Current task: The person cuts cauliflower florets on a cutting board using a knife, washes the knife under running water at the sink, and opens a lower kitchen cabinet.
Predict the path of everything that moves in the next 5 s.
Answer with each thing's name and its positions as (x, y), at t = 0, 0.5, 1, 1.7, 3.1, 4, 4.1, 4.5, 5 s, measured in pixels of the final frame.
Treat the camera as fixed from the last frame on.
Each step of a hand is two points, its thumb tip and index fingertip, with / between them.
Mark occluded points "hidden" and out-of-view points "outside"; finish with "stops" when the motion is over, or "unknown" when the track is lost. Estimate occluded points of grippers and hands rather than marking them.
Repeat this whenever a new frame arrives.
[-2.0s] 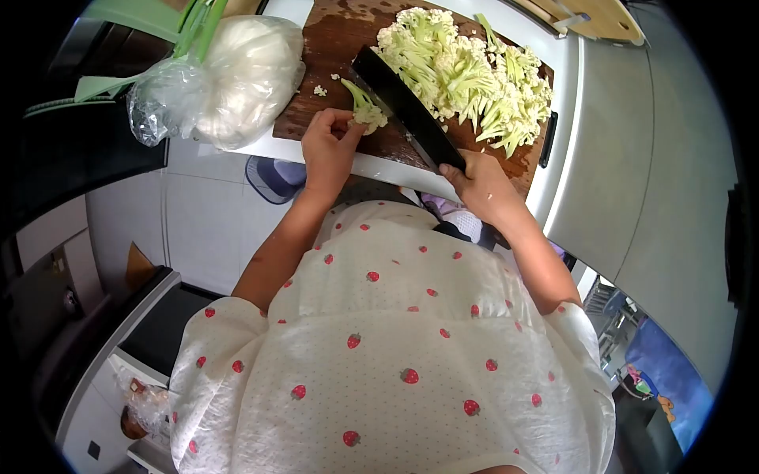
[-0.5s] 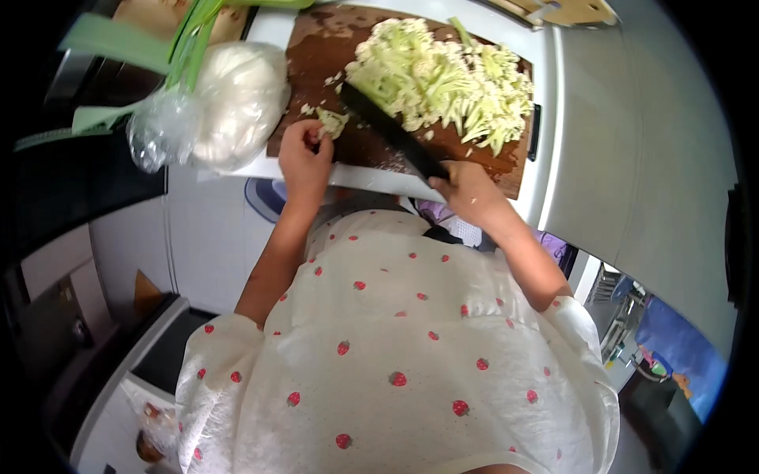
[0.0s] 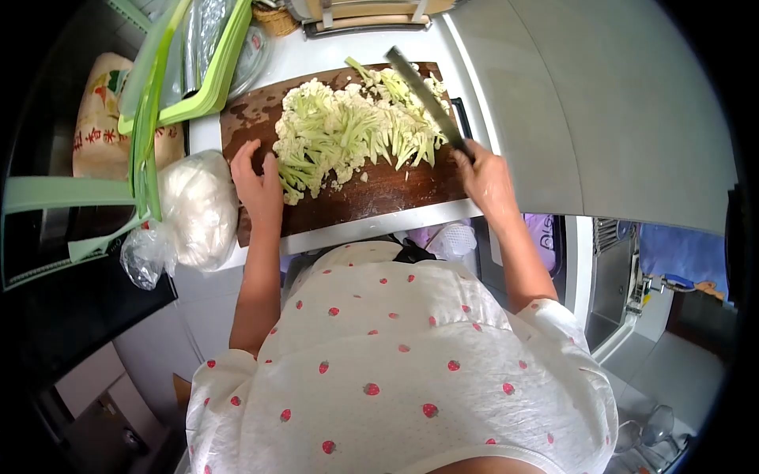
black cleaver: (427, 98) (451, 92) (439, 106) (475, 114) (580, 368) (626, 312) (628, 306) (632, 293) (634, 281)
pile of cut cauliflower: (353, 128) (380, 119) (368, 132) (373, 150) stops
metal tap handle: hidden hidden hidden hidden hidden (659, 265) (659, 265) (653, 250) (650, 244)
left hand: (269, 158)/(258, 143) (386, 67)/(386, 57) (370, 95)/(367, 80) (366, 87)/(364, 95) (539, 396)/(540, 387) (640, 287)/(638, 285) (643, 279)/(641, 277) (648, 253)/(650, 245) (649, 249)/(650, 239)
right hand: (457, 155)/(460, 148) (466, 130)/(470, 131) (461, 145)/(459, 145) (474, 141)/(471, 148) (569, 373)/(565, 376) (623, 314)/(621, 315) (626, 308)/(623, 309) (631, 294)/(628, 295) (631, 281)/(629, 282)

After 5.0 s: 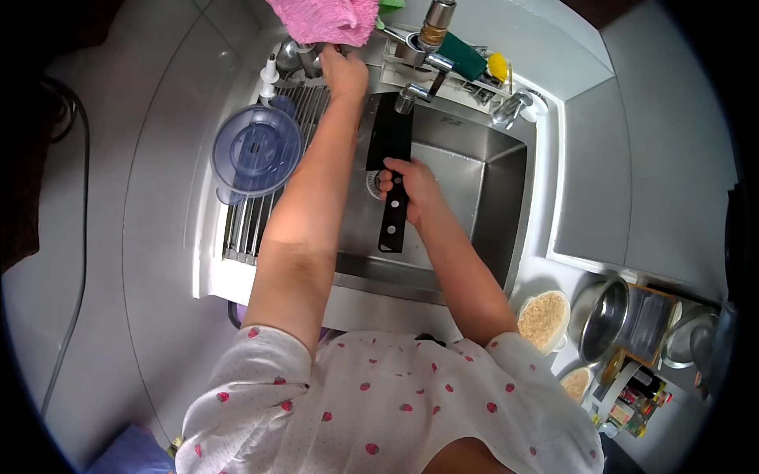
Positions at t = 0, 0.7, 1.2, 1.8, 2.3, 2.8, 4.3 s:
black cleaver: (391, 145) (409, 149) (411, 186) (383, 155) (391, 159) (409, 172) (386, 201)
left hand: (355, 53)/(335, 45) (403, 123)/(403, 117) (398, 129)/(390, 114) (379, 154)/(380, 153) (392, 154)/(398, 173) (397, 94)/(400, 100) (353, 153)/(364, 168)
right hand: (385, 160)/(388, 163) (402, 173)/(407, 173) (413, 200)/(421, 200) (408, 201)/(404, 174) (423, 206)/(427, 184) (413, 201)/(414, 199) (399, 226)/(401, 227)

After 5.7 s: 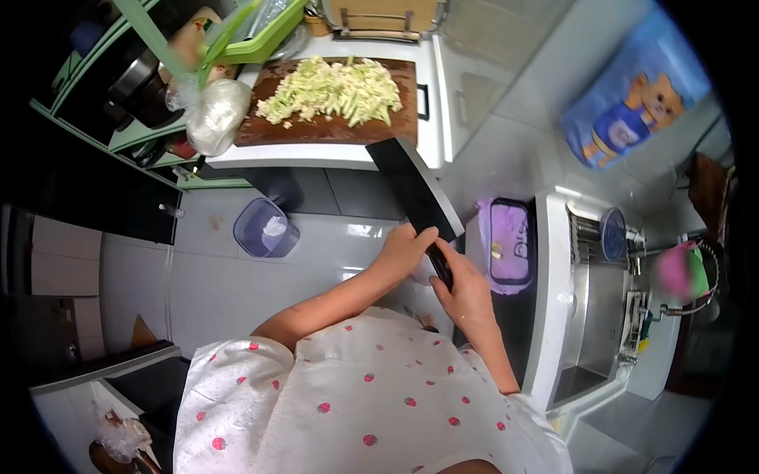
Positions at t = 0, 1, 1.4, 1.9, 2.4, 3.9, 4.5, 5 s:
black cleaver: (420, 199) (412, 109) (381, 84) (404, 78) stops
pile of cut cauliflower: (332, 91) (330, 82) (335, 88) (335, 85) (403, 159) stops
left hand: (434, 230)/(431, 248) (279, 86)/(267, 83) (299, 89)/(292, 79) (284, 83)/(278, 77) (295, 70)/(295, 68) (420, 437)/(416, 431) (459, 378)/(456, 375) (490, 365)/(504, 363)
right hand: (436, 280)/(442, 239) (400, 128)/(411, 111) (367, 114)/(382, 97) (397, 102)/(401, 84) (389, 102)/(390, 98) (407, 436)/(416, 435) (446, 377)/(458, 379) (486, 376)/(504, 376)

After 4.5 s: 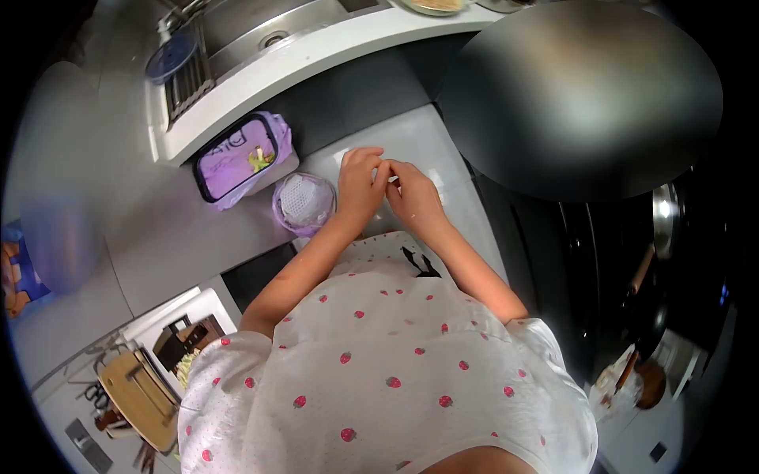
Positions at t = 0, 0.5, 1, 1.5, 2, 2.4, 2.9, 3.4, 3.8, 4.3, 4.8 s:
dark gray cabinet door: (379, 95) (379, 95) (378, 76) (395, 55) (428, 83) (446, 90) (461, 99) (462, 102) (458, 94) (486, 90) (491, 97)
left hand: (385, 165)/(384, 168) (362, 112)/(353, 96) (342, 81)/(334, 64) (343, 85)/(338, 68) (399, 130)/(395, 117) (443, 154)/(445, 142) (465, 157)/(471, 146) (428, 139)/(431, 136) (406, 138)/(407, 137) (428, 122)/(431, 121) (484, 114)/(485, 114)
right hand: (390, 183)/(387, 165) (377, 109)/(368, 87) (346, 80)/(340, 62) (349, 87)/(344, 68) (408, 129)/(400, 114) (446, 142)/(448, 127) (474, 141)/(476, 126) (443, 133)/(439, 122) (433, 123)/(430, 112) (502, 119)/(512, 102) (521, 122)/(534, 105)

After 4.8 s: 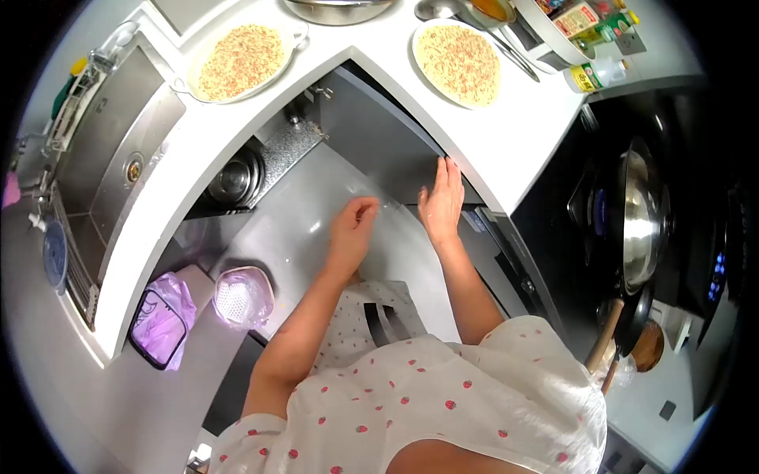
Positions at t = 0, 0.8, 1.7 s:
left hand: (369, 210)/(372, 203) (297, 227)/(298, 221) (251, 193)/(250, 189)
right hand: (426, 188)/(441, 159) (372, 192)/(372, 168) (253, 191)/(254, 182)

